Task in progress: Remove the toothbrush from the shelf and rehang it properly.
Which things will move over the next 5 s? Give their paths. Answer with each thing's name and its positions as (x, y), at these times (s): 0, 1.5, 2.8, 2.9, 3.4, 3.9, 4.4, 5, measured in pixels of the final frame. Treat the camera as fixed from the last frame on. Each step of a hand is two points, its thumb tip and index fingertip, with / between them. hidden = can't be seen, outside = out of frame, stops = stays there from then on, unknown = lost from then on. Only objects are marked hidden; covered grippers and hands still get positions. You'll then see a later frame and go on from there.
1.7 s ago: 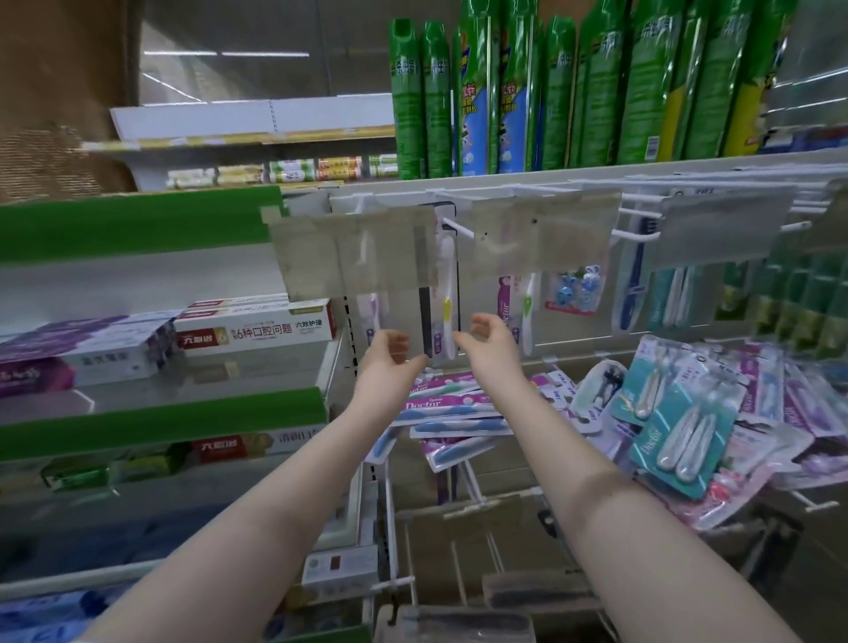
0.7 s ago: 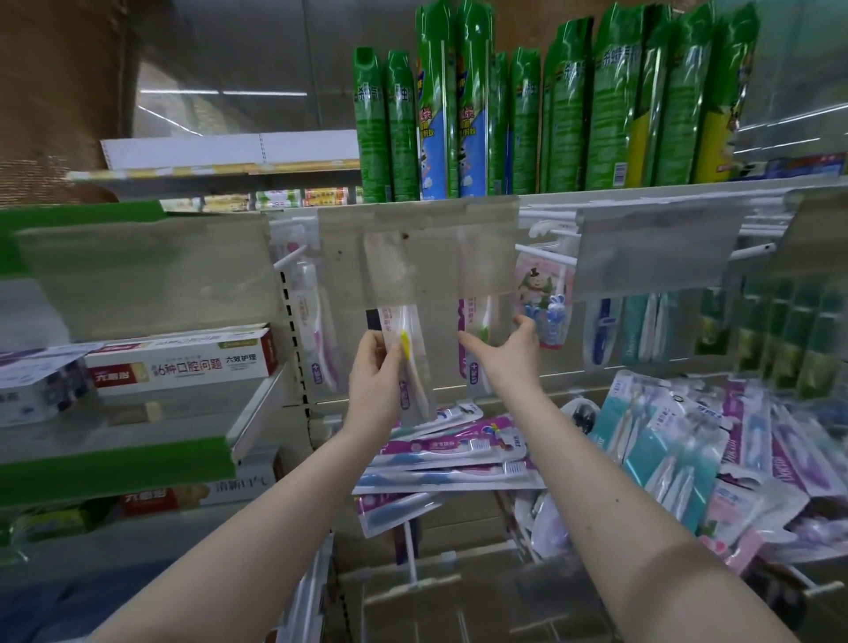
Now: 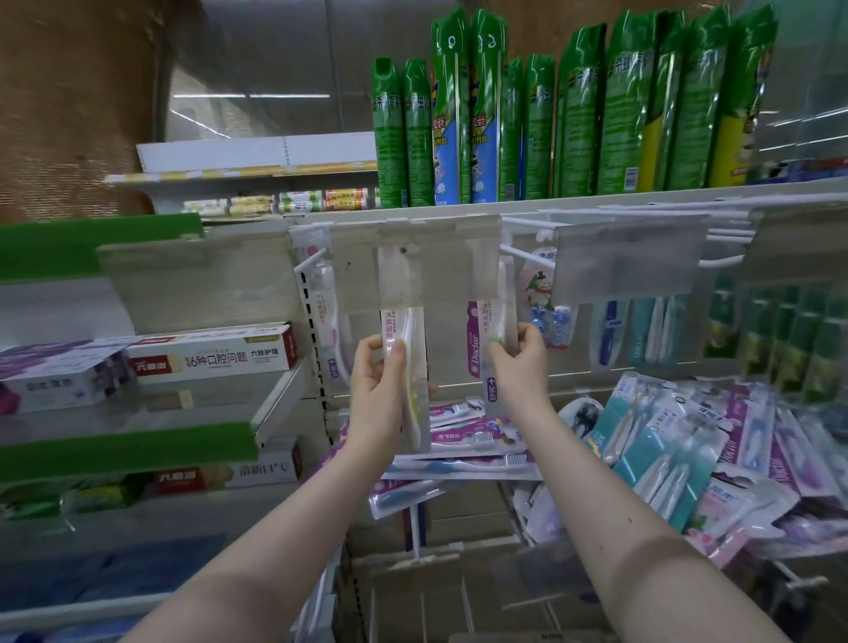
yellow toothbrush in clear pack: (404, 342) outside outside (163, 636) (234, 442) (232, 419) (190, 410) (220, 395)
green toothbrush in clear pack: (498, 329) hidden outside outside (253, 453) (221, 446) (174, 436) (232, 408)
left hand: (405, 341)/(404, 340) outside outside/(205, 606) (210, 578)/(228, 535) (273, 425)/(277, 400) (269, 376)/(296, 378) (219, 359)/(267, 379) (284, 388)/(282, 377)
right hand: (491, 337)/(500, 328) outside (274, 619)/(279, 606) (290, 545)/(301, 532) (291, 401)/(303, 409) (289, 410)/(289, 426) (262, 381)/(259, 387) (286, 356)/(296, 357)

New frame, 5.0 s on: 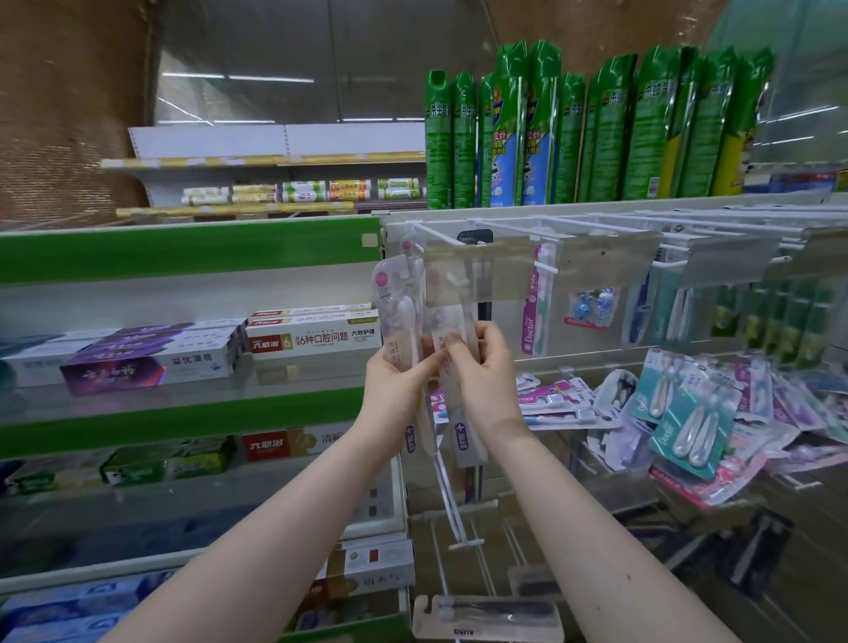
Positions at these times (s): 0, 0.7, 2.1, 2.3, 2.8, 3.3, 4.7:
yellow toothbrush in clear pack: (404, 358) (396, 346) (427, 369) (435, 377) (442, 375) (468, 373) (430, 330)
green toothbrush in clear pack: (456, 361) (441, 343) hidden hidden hidden hidden hidden
left hand: (448, 353)/(441, 345) (429, 325)/(420, 326) (432, 339)/(435, 334) (440, 349)/(446, 346) (413, 360)/(428, 373) (429, 335)/(447, 349) (427, 323)/(410, 299)
right hand: (451, 329)/(451, 330) (447, 358)/(452, 355) (448, 320)/(429, 330) (439, 331)/(428, 343) (453, 358)/(441, 357) (480, 337)/(468, 337) (423, 283)/(419, 293)

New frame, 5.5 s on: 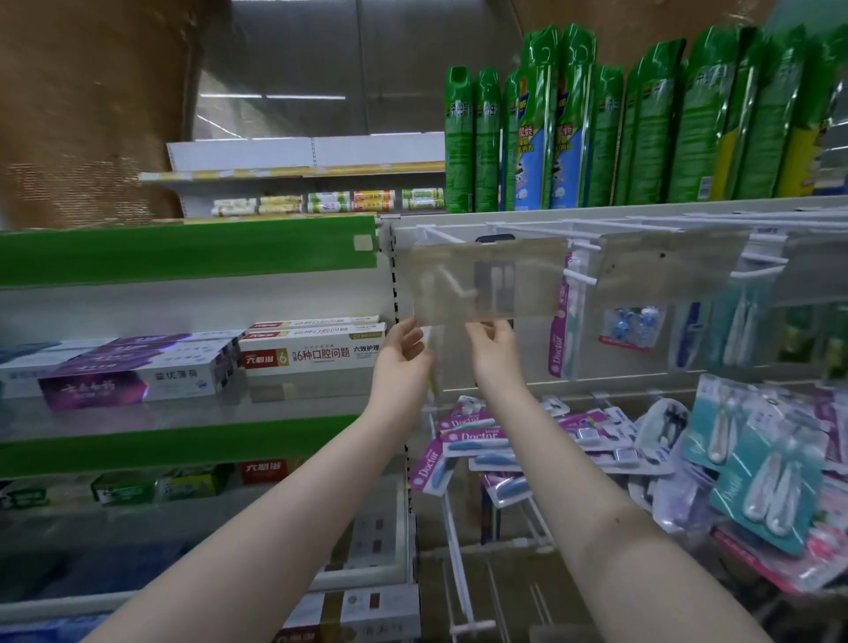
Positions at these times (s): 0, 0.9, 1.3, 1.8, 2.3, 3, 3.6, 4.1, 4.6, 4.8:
teal twin toothbrush pack: (772, 471) (772, 471) (772, 471) (772, 471) (772, 471) (772, 471) (772, 471) (787, 459) (778, 461) (790, 436)
left hand: (431, 348)/(418, 319) (512, 424)/(520, 384) (721, 491)/(751, 455) outside (750, 436)/(757, 413) (735, 382)/(746, 370) (786, 396)/(780, 385) (811, 451)/(759, 415) (787, 461)/(765, 431) (800, 442)/(770, 405)
right hand: (464, 314)/(464, 318) (566, 400)/(562, 393) (803, 461)/(789, 451) outside (826, 435)/(820, 425) (782, 375)/(775, 367) (816, 375)/(806, 368) outside outside outside

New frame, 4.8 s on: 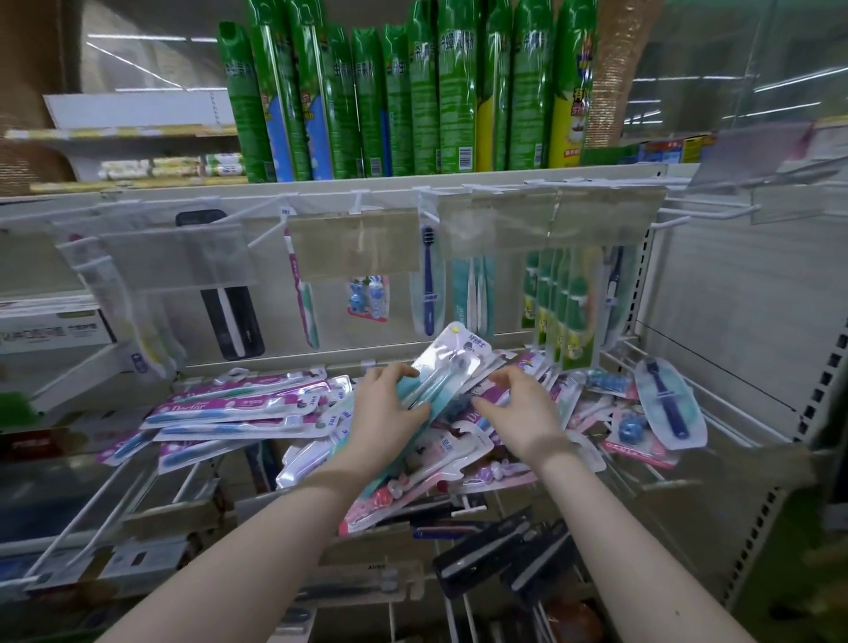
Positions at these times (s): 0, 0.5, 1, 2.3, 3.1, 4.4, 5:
teal twin toothbrush pack: (424, 398) (379, 385) (347, 380) (373, 430) (428, 435) (480, 348) (490, 345)
teal twin toothbrush pack: hidden (422, 392) (415, 381) (445, 411) (512, 418) (563, 332) (574, 333)
left hand: (426, 403)/(418, 371) (387, 387)/(364, 342) (362, 375)/(339, 336) (370, 396)/(399, 382) (456, 368)/(453, 385) (475, 314)/(483, 316) (487, 308)/(491, 311)
right hand: (471, 393)/(488, 373) (440, 383)/(446, 365) (381, 392)/(436, 367) (439, 406)/(458, 408) (507, 382)/(507, 383) (549, 312)/(550, 319) (564, 307)/(553, 310)

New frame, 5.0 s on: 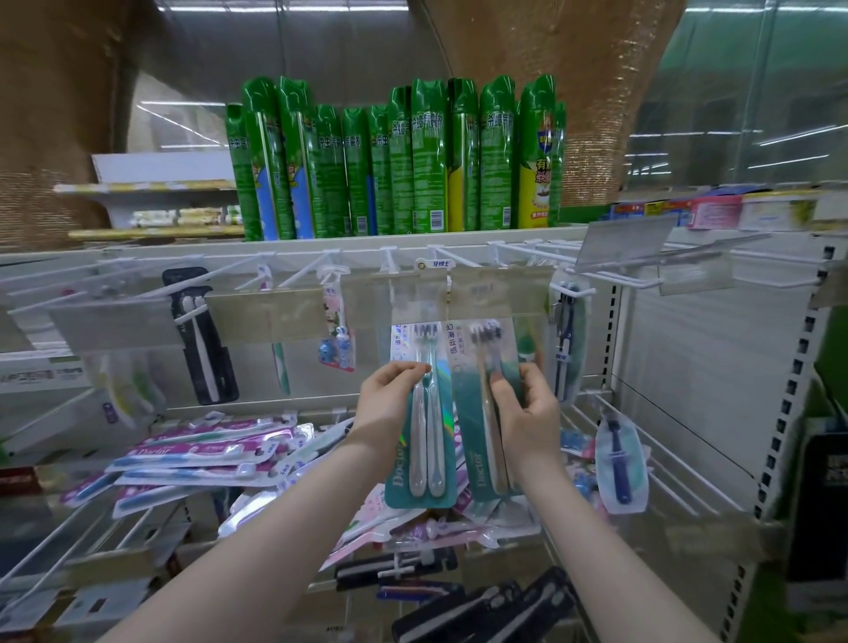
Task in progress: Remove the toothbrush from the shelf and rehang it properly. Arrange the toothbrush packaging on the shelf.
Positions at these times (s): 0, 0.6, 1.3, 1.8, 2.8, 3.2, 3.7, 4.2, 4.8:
teal twin toothbrush pack: (423, 402) (416, 392) (409, 378) (408, 382) (446, 420) (456, 401) (468, 391) (476, 390) (473, 380)
teal twin toothbrush pack: (488, 395) (472, 376) (460, 350) (455, 348) (442, 331) stops
left hand: (423, 366)/(430, 368) (418, 369)/(420, 363) (412, 360)/(411, 352) (411, 368)/(409, 361) (435, 400)/(417, 380) (425, 377)/(421, 381) (434, 379)/(432, 380) (448, 379)/(454, 373) (443, 352)/(450, 353)
right hand: (491, 367)/(484, 369) (475, 342)/(469, 353) (455, 324)/(462, 351) (455, 326)/(455, 354) (450, 402)/(448, 402) (470, 391)/(466, 377) (483, 391)/(480, 377) (490, 391)/(485, 377) (483, 362)/(479, 354)

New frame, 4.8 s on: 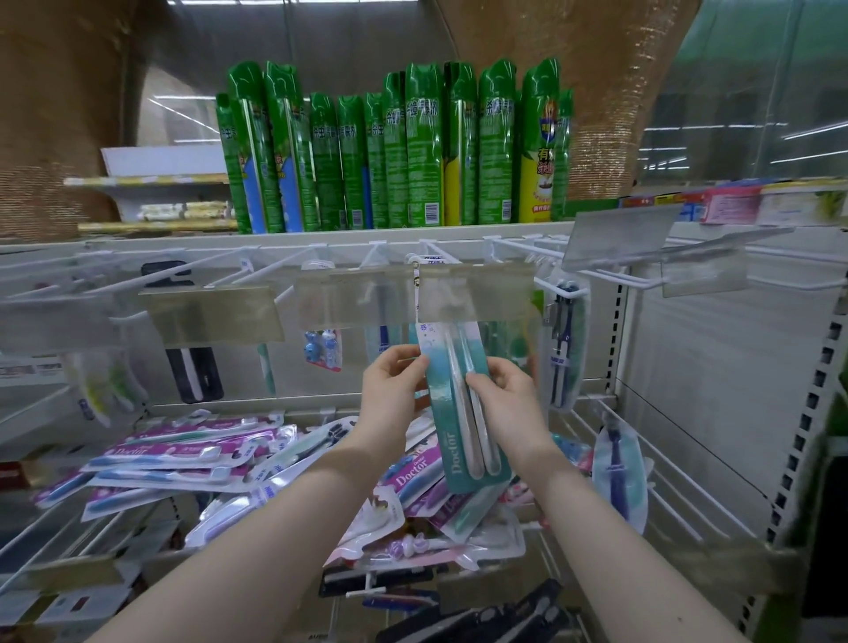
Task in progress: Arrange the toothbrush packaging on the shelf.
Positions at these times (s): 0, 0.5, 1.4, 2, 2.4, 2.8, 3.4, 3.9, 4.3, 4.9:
teal twin toothbrush pack: (458, 384) (448, 363) (436, 348) stops
pink children's toothbrush pack: (367, 524) (367, 524) (367, 524) (367, 524) (367, 524) (367, 524) (341, 526) (325, 502) (301, 473) (316, 477)
left hand: (426, 355)/(434, 355) (419, 336)/(424, 333) (420, 366)/(416, 346) (410, 401)/(406, 377) (370, 437)/(369, 408) (314, 484)/(317, 454) (346, 563)/(334, 485) (336, 539)/(320, 466) (325, 489)/(291, 432) (312, 439)/(316, 457)
right hand: (469, 366)/(465, 358) (459, 346)/(463, 335) (450, 349)/(474, 333) (462, 385)/(472, 364) (445, 414)/(450, 400) (414, 465)/(421, 453) (386, 504)/(396, 489) (381, 467)/(394, 463) (397, 446)/(400, 442) (456, 453)/(460, 444)

